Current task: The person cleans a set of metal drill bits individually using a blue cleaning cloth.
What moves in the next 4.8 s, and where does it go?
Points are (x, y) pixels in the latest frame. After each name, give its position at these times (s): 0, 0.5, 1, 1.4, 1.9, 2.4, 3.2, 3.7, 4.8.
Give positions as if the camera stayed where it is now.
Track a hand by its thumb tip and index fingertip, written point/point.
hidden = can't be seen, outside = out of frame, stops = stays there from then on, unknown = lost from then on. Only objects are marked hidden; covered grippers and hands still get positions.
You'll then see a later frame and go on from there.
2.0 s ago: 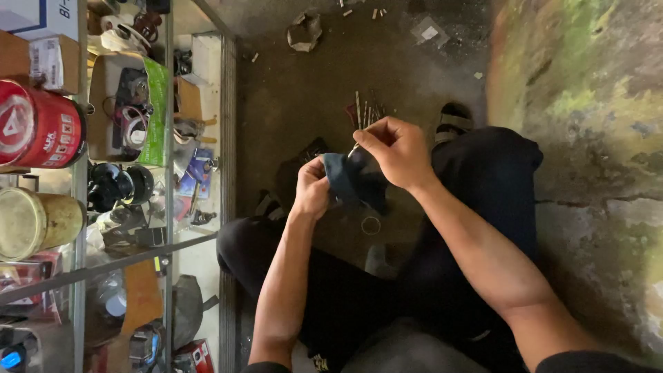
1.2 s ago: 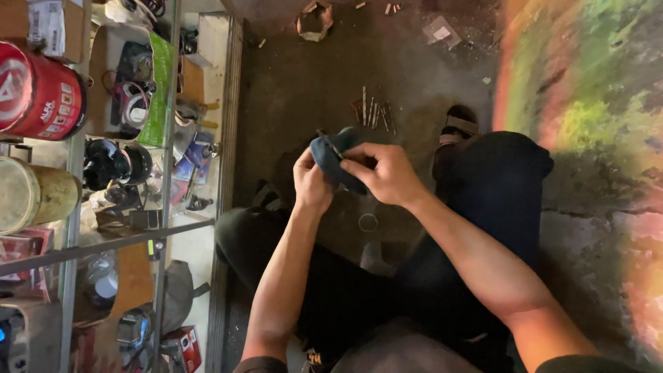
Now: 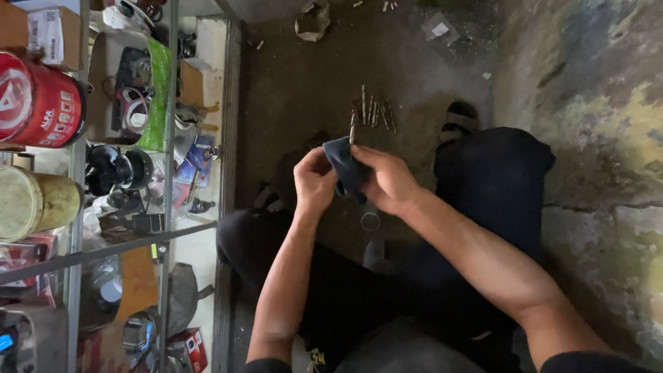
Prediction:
blue cleaning cloth: (346, 168) (328, 156) (328, 160) (282, 152) (253, 160) (210, 164) (182, 162) (189, 183) (197, 169)
metal twist drill bit: (352, 130) (351, 140) (331, 165) (325, 168) (361, 129) (380, 167) (361, 167) (377, 176) hidden
left hand: (343, 163)/(339, 148) (319, 151)/(316, 142) (320, 155)/(321, 144) (243, 142)/(263, 125) (210, 176)/(227, 144) (184, 173)/(199, 148) (148, 177)/(169, 154) (145, 213)/(166, 183) (167, 188)/(178, 164)
right hand: (358, 146)/(345, 149) (358, 155)/(349, 160) (336, 177)/(334, 174) (335, 184)/(334, 184) (366, 138)/(361, 141) (381, 170)/(384, 177) (360, 171)/(365, 167) (330, 184)/(330, 174) (323, 153)/(325, 151)

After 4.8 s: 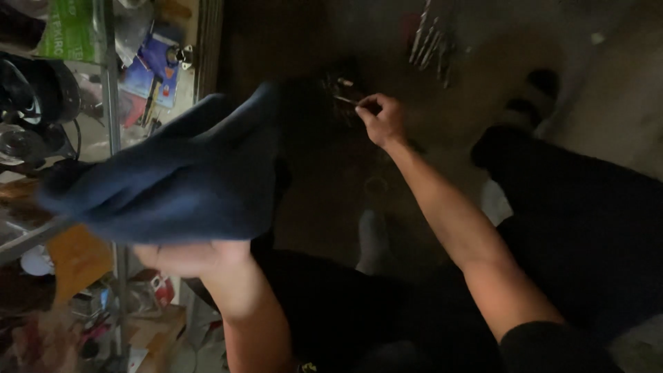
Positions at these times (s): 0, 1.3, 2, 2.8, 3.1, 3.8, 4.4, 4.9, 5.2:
blue cleaning cloth: (181, 176) (393, 209) (405, 202) (391, 189) (398, 196) (407, 191) (401, 188) (393, 189) (393, 186)
thin metal drill bit: (347, 100) (451, 239) (457, 185) (479, 168) (415, 194) (410, 188) (397, 171) (385, 179) (396, 191)
left hand: (131, 215)/(147, 171) (395, 189)/(395, 180) (397, 186)/(405, 175) (387, 168)/(385, 157) (394, 172)/(403, 159) (402, 188)/(410, 175) (408, 185)/(412, 172) (398, 182)/(400, 172) (396, 182)/(399, 167)
right hand: (359, 107)/(363, 104) (477, 250)/(481, 212) (442, 213)/(440, 182) (442, 200)/(420, 183) (438, 223)/(435, 192) (427, 215)/(446, 215) (432, 198)/(445, 189) (430, 202)/(450, 203) (424, 214)/(457, 220)

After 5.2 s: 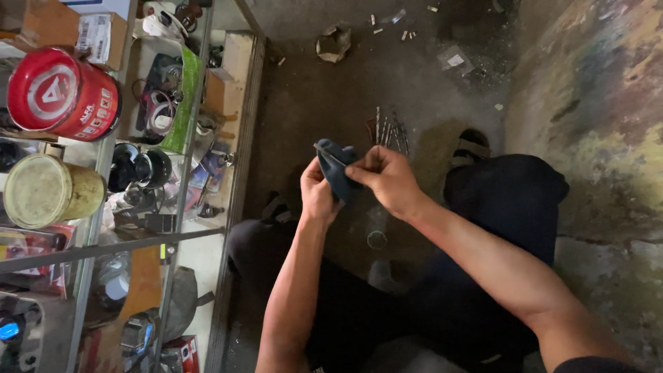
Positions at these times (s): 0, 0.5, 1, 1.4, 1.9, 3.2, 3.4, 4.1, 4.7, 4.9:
blue cleaning cloth: (337, 168) (333, 167) (329, 165) (344, 172) (345, 169) (334, 172) (331, 167) (331, 163) (330, 162) (359, 179)
thin metal drill bit: (330, 155) (328, 156) (328, 157) (330, 157) (337, 153) (340, 165) (339, 168) (335, 158) (343, 160) (365, 163)
left hand: (337, 164)/(337, 156) (334, 166)/(336, 157) (329, 161)/(331, 153) (343, 169)/(343, 156) (344, 166)/(341, 151) (314, 159)/(314, 147) (313, 162)/(314, 148) (326, 160)/(327, 153) (325, 168)/(321, 150) (341, 175)/(345, 163)
right hand: (350, 170)/(367, 169) (345, 172)/(370, 177) (345, 172)/(347, 170) (352, 176)/(353, 179) (352, 177)/(357, 175) (347, 175)/(351, 174) (346, 175)/(349, 173) (352, 169)/(348, 181) (363, 163)/(366, 180) (376, 154)/(384, 173)

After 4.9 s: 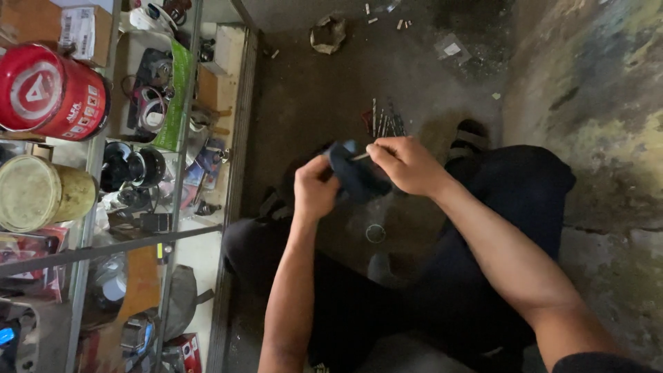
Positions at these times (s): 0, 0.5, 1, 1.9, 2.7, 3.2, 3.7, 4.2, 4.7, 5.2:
blue cleaning cloth: (355, 173) (358, 172) (350, 167) (330, 166) (349, 169) (364, 200) (369, 176) (363, 181) (365, 173) (333, 167)
thin metal drill bit: (360, 156) (364, 163) (357, 152) (347, 156) (360, 159) hidden hidden hidden hidden (349, 156)
left hand: (337, 169)/(340, 157) (345, 178)/(351, 162) (336, 165)/(337, 149) (324, 159)/(320, 145) (344, 161)/(351, 155) (356, 175)/(362, 163) (356, 169)/(362, 163) (355, 170)/(351, 159) (355, 165)/(352, 163) (313, 161)/(314, 151)
right hand: (372, 147)/(380, 166) (366, 156)/(374, 162) (363, 149)/(371, 162) (365, 149)/(372, 164) (365, 147)/(377, 158) (362, 164)/(371, 170) (365, 162)/(374, 167) (365, 158)/(374, 165) (363, 153)/(372, 168) (368, 150)/(373, 156)

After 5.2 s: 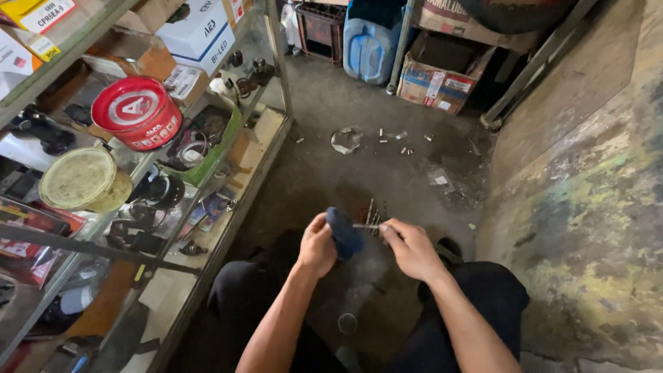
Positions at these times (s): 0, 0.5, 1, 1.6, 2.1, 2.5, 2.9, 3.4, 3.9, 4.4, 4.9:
blue cleaning cloth: (344, 233) (346, 248) (358, 228) (361, 235) (349, 229) (356, 242) (356, 246) (363, 250) (355, 233) (356, 234) (356, 241)
thin metal drill bit: (366, 226) (392, 210) (375, 228) (378, 229) (380, 234) (368, 246) (379, 238) (361, 223) (373, 225) (354, 223) (357, 225)
left hand: (329, 222)/(333, 215) (326, 215)/(329, 209) (340, 232)/(351, 223) (359, 236)/(361, 228) (335, 224)/(343, 215) (343, 234)/(354, 224) (353, 236)/(361, 226) (354, 236)/(361, 234) (353, 235)/(355, 223) (348, 234)/(351, 226) (351, 235)/(354, 229)
right hand: (384, 225)/(385, 233) (408, 217)/(402, 227) (388, 226)/(389, 234) (386, 228)/(389, 238) (397, 227)/(402, 240) (383, 236)/(392, 253) (394, 228)/(401, 243) (373, 240)/(377, 238) (373, 237)/(374, 227) (378, 231)/(377, 223) (373, 238)/(378, 229)

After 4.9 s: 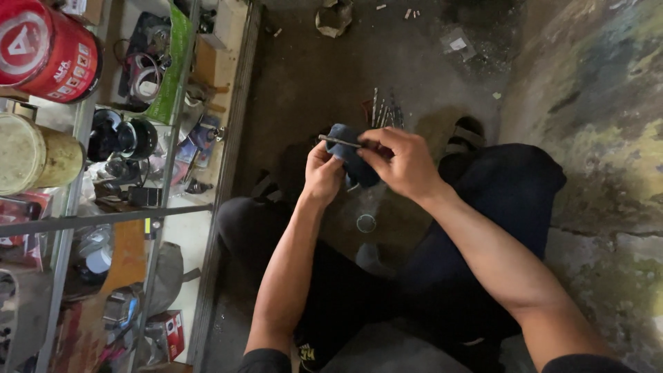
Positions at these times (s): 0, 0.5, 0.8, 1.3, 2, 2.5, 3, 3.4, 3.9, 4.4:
blue cleaning cloth: (350, 155) (351, 149) (343, 136) (341, 135) (332, 134) (343, 136) (340, 140) (344, 133) (342, 135) (347, 132)
thin metal drill bit: (340, 141) (344, 134) (345, 134) (338, 135) (346, 133) (351, 150) (351, 147) (343, 131) (351, 148) (354, 151)
left hand: (343, 150)/(345, 142) (344, 145)/(347, 137) (339, 142)/(339, 130) (344, 142)/(338, 124) (324, 137)/(326, 128) (345, 146)/(339, 121) (337, 141)/(337, 128) (346, 143)/(339, 123) (344, 142)/(337, 125) (348, 145)/(340, 125)
right hand: (362, 152)/(366, 140) (365, 144)/(364, 133) (368, 143)/(366, 134) (358, 147)/(359, 141) (356, 152)/(353, 154) (357, 155)/(360, 152) (358, 156)/(361, 154) (355, 156)/(362, 155) (355, 158)/(364, 155) (355, 157)/(367, 157)

